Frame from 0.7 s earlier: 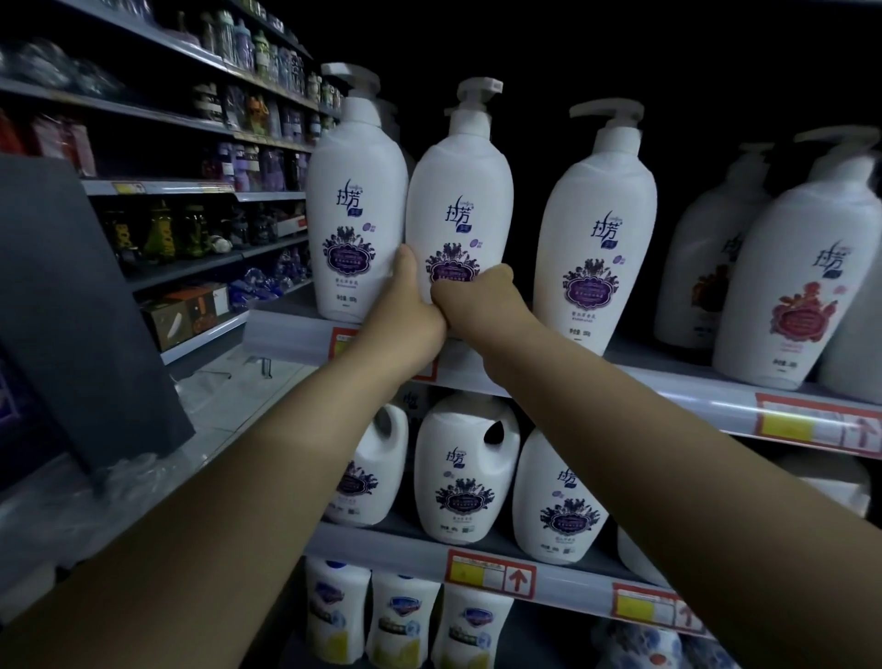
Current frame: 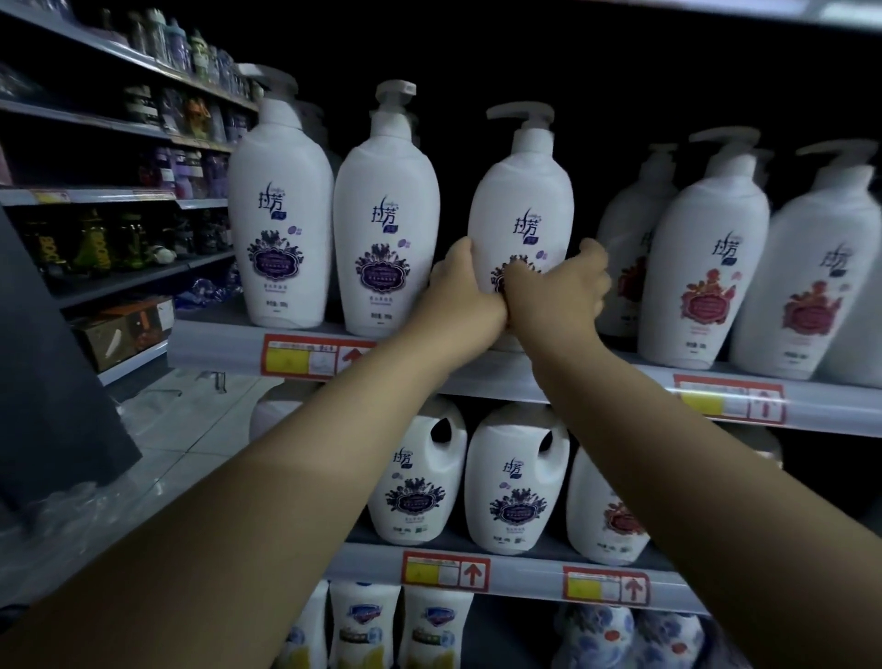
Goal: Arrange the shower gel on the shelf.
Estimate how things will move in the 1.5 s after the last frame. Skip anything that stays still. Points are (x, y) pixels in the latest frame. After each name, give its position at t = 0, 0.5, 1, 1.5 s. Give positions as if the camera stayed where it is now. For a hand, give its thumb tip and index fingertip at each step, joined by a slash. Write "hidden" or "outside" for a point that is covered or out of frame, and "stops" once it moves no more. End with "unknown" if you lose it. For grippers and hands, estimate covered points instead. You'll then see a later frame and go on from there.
white pump bottle with purple label: (521, 229) (500, 228) (491, 225) (494, 224)
left hand: (523, 293)/(488, 244) (487, 307)/(474, 261) (475, 306)/(449, 240) (403, 280)/(410, 221)
right hand: (506, 264)/(570, 242) (481, 281)/(525, 270) (480, 291)/(521, 268) (444, 265)/(449, 216)

